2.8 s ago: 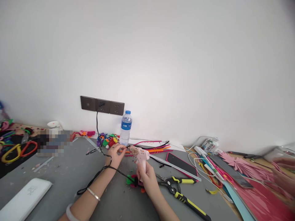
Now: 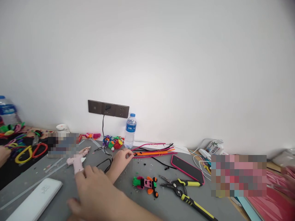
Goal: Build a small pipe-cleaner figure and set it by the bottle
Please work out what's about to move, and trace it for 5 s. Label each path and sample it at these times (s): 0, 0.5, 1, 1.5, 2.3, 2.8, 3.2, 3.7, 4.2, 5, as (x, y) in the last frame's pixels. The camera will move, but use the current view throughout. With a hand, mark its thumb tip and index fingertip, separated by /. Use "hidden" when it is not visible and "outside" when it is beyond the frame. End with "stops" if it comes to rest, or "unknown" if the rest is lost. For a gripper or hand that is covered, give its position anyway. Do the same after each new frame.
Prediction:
small black pipe-cleaner piece: (135, 154) (137, 156) (137, 157) (138, 158) (139, 163) (139, 164) (140, 164) (141, 162) (140, 159) (140, 159)
left hand: (132, 155)/(133, 157) (134, 156)/(134, 159) (135, 156)/(135, 160) (135, 158)/(135, 161) (137, 163)/(137, 166) (138, 163)/(138, 166) (138, 163)/(138, 166) (139, 161)/(139, 164) (139, 158)/(138, 162) (139, 158)/(138, 161)
right hand: (70, 204)/(77, 180) (149, 161)/(149, 162) (148, 162)/(147, 163) (148, 164)/(147, 164) (144, 161)/(143, 163) (144, 162)/(142, 165) (144, 163)/(143, 166) (146, 155)/(146, 157) (144, 156)/(144, 160) (143, 158)/(144, 161)

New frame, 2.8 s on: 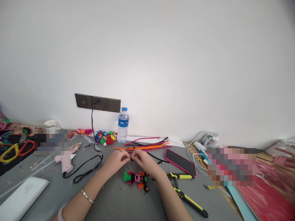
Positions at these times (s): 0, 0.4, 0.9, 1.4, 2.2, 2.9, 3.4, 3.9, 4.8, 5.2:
small black pipe-cleaner piece: (131, 159) (131, 159) (132, 157) (131, 154) (131, 154) (132, 155) (133, 153) (137, 151) stops
left hand: (129, 159)/(129, 161) (130, 158)/(129, 162) (130, 156)/(130, 160) (130, 153)/(129, 157) (130, 153)/(130, 157) (130, 154)/(130, 157) (128, 155)/(129, 154) (127, 154)/(129, 152) (121, 150)/(124, 141) (121, 150)/(125, 142)
right hand: (135, 157)/(133, 160) (136, 158)/(134, 161) (137, 150)/(137, 152) (135, 151)/(135, 155) (134, 153)/(135, 156) (134, 153)/(135, 156) (136, 151)/(137, 155) (140, 150)/(141, 153) (143, 149)/(144, 151) (144, 151)/(143, 152)

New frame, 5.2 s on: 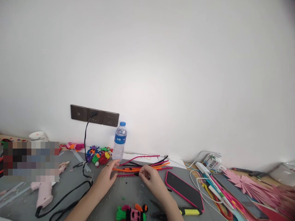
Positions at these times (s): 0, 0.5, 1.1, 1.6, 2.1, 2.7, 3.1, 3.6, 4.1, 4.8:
small black pipe-cleaner piece: (136, 174) (133, 175) (129, 183) stops
left hand: (115, 172)/(121, 162) (119, 171)/(124, 166) (130, 191)/(132, 182) (133, 199)/(130, 185) (130, 192)/(129, 186) (126, 188)/(129, 185) (125, 183)/(127, 182) (124, 181)/(126, 184) stops
right hand: (142, 175)/(141, 176) (138, 175)/(138, 178) (133, 181)/(133, 186) (133, 182)/(134, 187) (134, 181)/(134, 186) (134, 180)/(134, 185) stops

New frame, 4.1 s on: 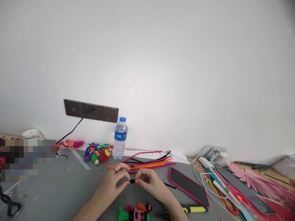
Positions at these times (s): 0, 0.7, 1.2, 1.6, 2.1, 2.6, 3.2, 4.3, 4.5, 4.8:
small black pipe-cleaner piece: (132, 181) (133, 180) (130, 174) (130, 174) (131, 176) (130, 179) (130, 179) (131, 177) (131, 178) (127, 172)
left hand: (126, 179)/(127, 183) (126, 178)/(128, 183) (125, 173)/(126, 177) (126, 173)/(126, 177) (125, 175)/(127, 177) (126, 178)/(129, 180) (126, 178)/(128, 179) (126, 176)/(126, 178) (126, 176)/(126, 179) (122, 171)/(122, 175)
right hand: (135, 180)/(136, 183) (136, 179)/(136, 182) (135, 171)/(136, 177) (134, 171)/(135, 177) (134, 172)/(136, 178) (133, 174)/(135, 181) (134, 174)/(136, 180) (134, 172)/(136, 179) (134, 173)/(136, 179) (143, 163)/(142, 170)

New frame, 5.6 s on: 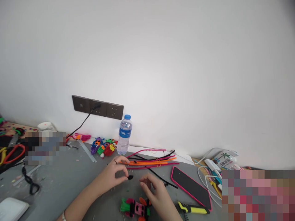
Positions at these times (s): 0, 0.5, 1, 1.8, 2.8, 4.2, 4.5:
pink hot glue gun: hidden hidden hidden hidden hidden (38, 165) (46, 165)
colorful pipe-cleaner figure: (136, 209) (136, 209) (134, 212) (133, 184) (127, 153) (125, 152) hidden
left hand: (126, 176)/(126, 179) (124, 167)/(128, 164) (128, 169)/(132, 167) (128, 190)/(133, 187) (127, 166)/(130, 162) (126, 162)/(130, 160) unknown
right hand: (142, 182)/(140, 184) (144, 215)/(137, 197) (143, 217)/(134, 192) (147, 178)/(131, 166) (136, 196)/(132, 186) outside (32, 178)/(56, 156)

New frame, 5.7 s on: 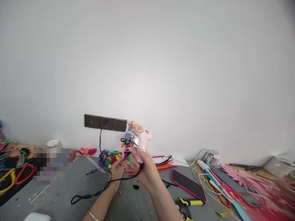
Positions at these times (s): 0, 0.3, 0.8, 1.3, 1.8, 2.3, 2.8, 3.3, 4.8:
pink hot glue gun: (142, 136) (167, 161) (155, 172) (152, 173) (152, 173) (152, 173) (155, 173) (154, 172) (157, 173)
colorful pipe-cleaner figure: hidden (129, 150) (132, 154) stops
right hand: (138, 149)/(136, 157) (160, 171)/(155, 167) (151, 178)/(146, 177) (148, 181)/(143, 180) (148, 180)/(144, 182) (148, 180)/(143, 182) (150, 178)/(145, 179) (150, 178)/(145, 179) (152, 178)/(147, 178)

